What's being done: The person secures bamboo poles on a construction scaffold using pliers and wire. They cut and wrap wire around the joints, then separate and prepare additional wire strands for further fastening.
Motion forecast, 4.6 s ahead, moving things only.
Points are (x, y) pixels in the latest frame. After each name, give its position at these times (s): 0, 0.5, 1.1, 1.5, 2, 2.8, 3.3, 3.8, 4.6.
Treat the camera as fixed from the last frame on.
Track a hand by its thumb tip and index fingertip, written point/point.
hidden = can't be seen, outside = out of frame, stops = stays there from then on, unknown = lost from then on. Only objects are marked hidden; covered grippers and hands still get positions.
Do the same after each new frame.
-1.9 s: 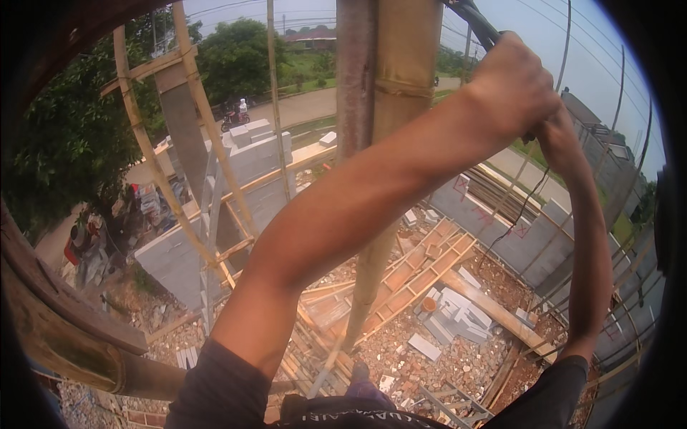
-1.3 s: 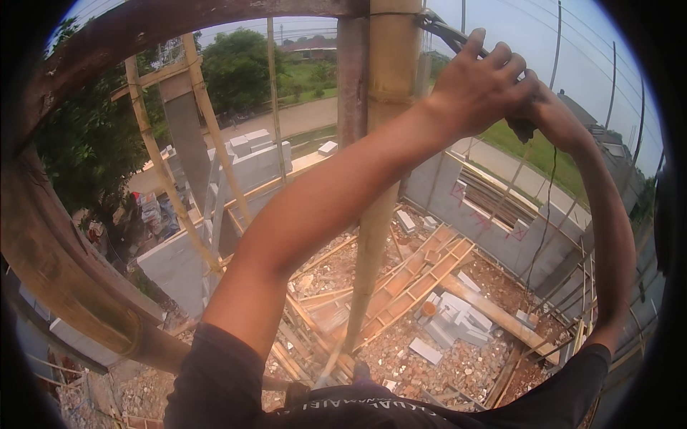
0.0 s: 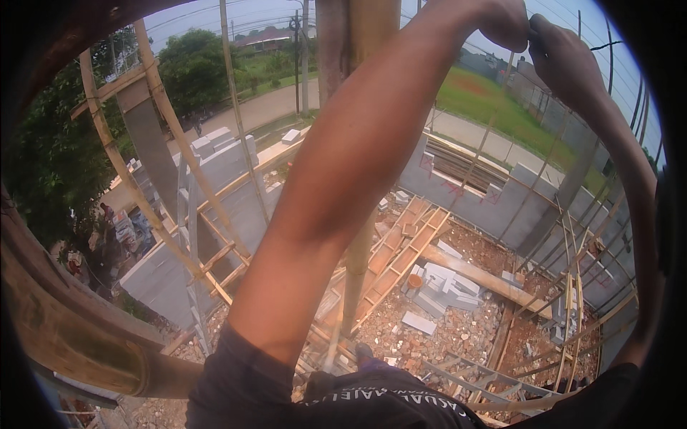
black pliers with orange handle bands: (530, 34) (529, 71) (518, 80) (449, 21) (454, 22) (458, 28) (498, 11) outside (470, 21)
left hand: (511, 14)/(509, 12) (512, 49)/(511, 45) (511, 61)/(511, 58) (498, 59)/(497, 57) (495, 69)/(496, 64) (498, 69)/(507, 61) (530, 20)/(525, 15) (530, 22)/(533, 20) (516, 77)/(529, 66)
right hand: (541, 56)/(534, 40) (516, 92)/(524, 95) (497, 82)/(507, 90) (491, 77)/(498, 76) (489, 80)/(495, 79) (491, 80)/(496, 77) (554, 32)/(551, 11) (565, 53)/(558, 39) (516, 79)/(526, 74)

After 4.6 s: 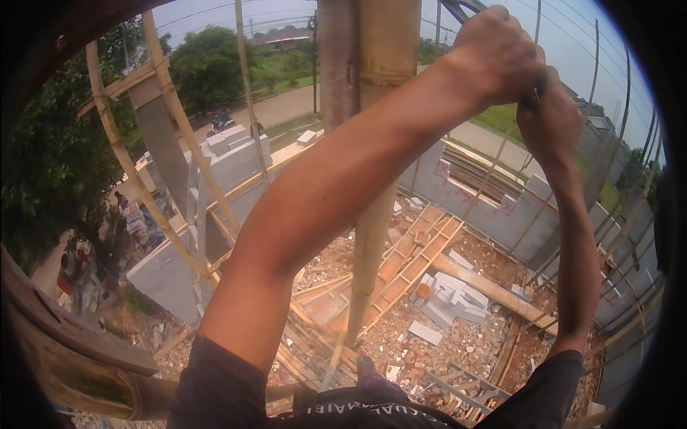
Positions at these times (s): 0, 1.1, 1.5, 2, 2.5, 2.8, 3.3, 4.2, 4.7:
black pliers with orange handle bands: (472, 15) (472, 10) (520, 56) (497, 41) (508, 37) (503, 31) (491, 32) (503, 76) (499, 75)
length of twisted dark tie wire: hidden (568, 187) (563, 156) (534, 135) (555, 148) (556, 147) (536, 172) (504, 184) (488, 192)
left hand: (529, 84)/(543, 71) (534, 94)/(515, 63) (514, 54)/(514, 41) (480, 13)/(493, 31) (493, 12)/(514, 21) (494, 11)/(504, 10) outside/(484, 1) outside/(504, 16) outside/(496, 14)
right hand: (525, 85)/(537, 80) (530, 93)/(533, 89) (548, 49)/(532, 72) (562, 36)/(552, 30) (576, 43)/(569, 38) (568, 34)/(558, 35) (563, 42)/(552, 42) (524, 99)/(508, 123) (474, 128)/(495, 134)

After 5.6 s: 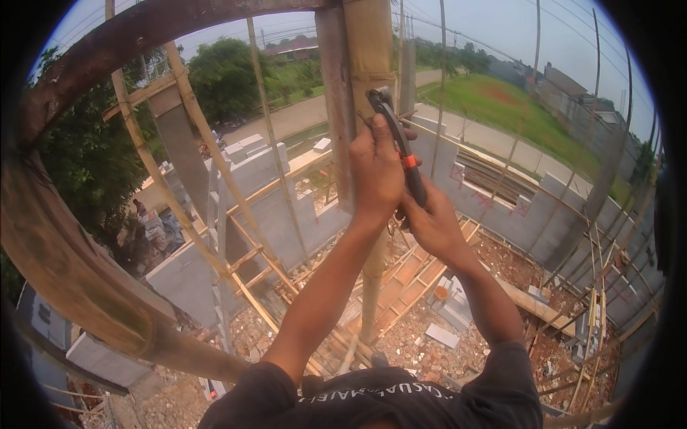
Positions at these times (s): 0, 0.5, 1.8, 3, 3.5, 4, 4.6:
black pliers with orange handle bands: (407, 156) (328, 218) (341, 296) (327, 308) (327, 317) (321, 316) (316, 323)
length of twisted dark tie wire: (399, 223) (374, 295) hidden hidden hidden hidden hidden
left hand: (380, 113)/(402, 132) (303, 179)/(325, 192) (329, 265)/(339, 278) (305, 279)/(322, 288) (304, 288)/(319, 300) (296, 293)/(311, 301) (292, 305)/(308, 313)
right hand: (400, 186)/(400, 194) (417, 14)/(417, 9) (403, 2)/outside (408, 4)/outside unknown

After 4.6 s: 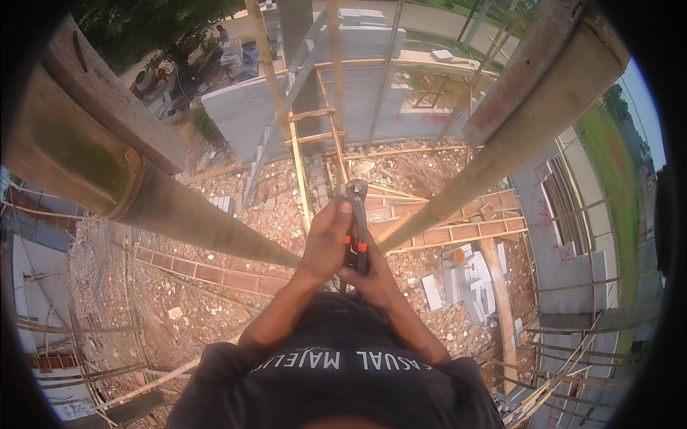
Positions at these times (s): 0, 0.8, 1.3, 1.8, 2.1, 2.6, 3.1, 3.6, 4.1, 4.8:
black pliers with orange handle bands: (357, 236) (470, 302) (451, 323) (423, 324) (411, 323) (397, 325) (350, 307) (348, 305) (331, 303) (313, 298)
length of twisted dark tie wire: hidden (371, 286) (332, 258) (294, 262) (301, 267) hidden hidden hidden hidden hidden
left hand: (347, 203)/(357, 220) (318, 207)/(351, 232) (388, 292)/(380, 293) (348, 317)/(353, 312) (348, 313)/(357, 311) (354, 311)/(353, 303) (351, 313)/(362, 309) (364, 314)/(364, 312) (369, 322)/(373, 314) (364, 313)/(353, 316)
right hand: (339, 267)/(348, 228) (444, 304)/(439, 286) (425, 315)/(431, 304) (399, 320)/(415, 296) (383, 322)/(404, 292) (368, 332)/(384, 287) (382, 321)/(378, 296) (377, 331)/(373, 325) (378, 331)/(377, 323) (389, 343)/(393, 333)

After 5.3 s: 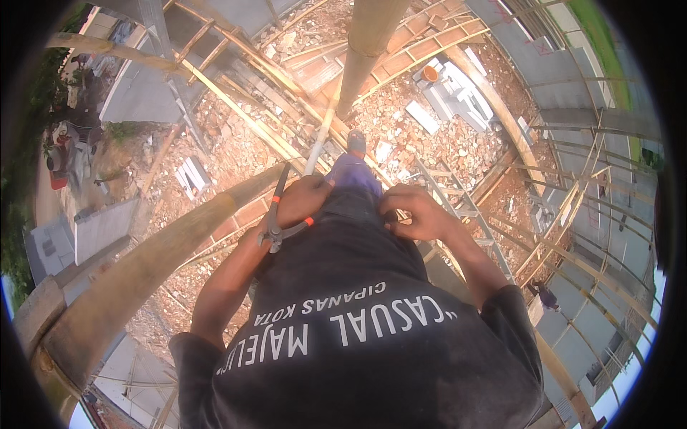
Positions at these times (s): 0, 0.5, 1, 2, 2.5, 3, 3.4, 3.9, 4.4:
black pliers with orange handle bands: (282, 214) (304, 208) (364, 183) (342, 175) (364, 182) (380, 211) (382, 209) (380, 205) (364, 209)
left hand: (334, 181)/(324, 193) (368, 171)/(358, 186) (312, 180)/(299, 189) (353, 215)/(348, 190) (358, 215)/(370, 188) (364, 217)/(375, 208) (365, 214)/(370, 209) (362, 207)/(370, 197) (308, 122)/(329, 141)
right hand: (391, 224)/(387, 213) (317, 243)/(328, 226) (379, 209)/(387, 203) (355, 186)/(360, 192) (378, 203)/(369, 202) (400, 242)/(394, 232) (396, 240)/(397, 231) (400, 233)/(398, 227) (385, 158)/(383, 152)

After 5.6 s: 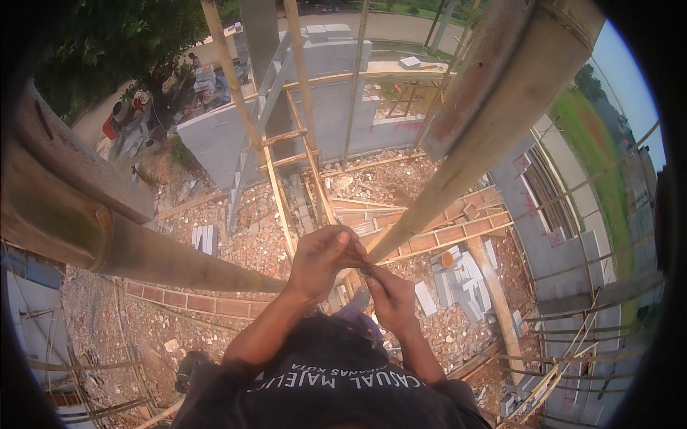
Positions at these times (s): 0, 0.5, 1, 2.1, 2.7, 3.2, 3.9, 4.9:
length of twisted dark tie wire: (363, 265) (378, 255) (539, 158) hidden (573, 83) (560, 59) (605, 58) hidden
left hand: (345, 234)/(357, 240) (346, 207)/(356, 209) (422, 114)/(428, 101) outside outside outside outside unknown
right hand: (371, 279)/(367, 267) (388, 290)/(390, 271) (547, 236)/(551, 224) unknown

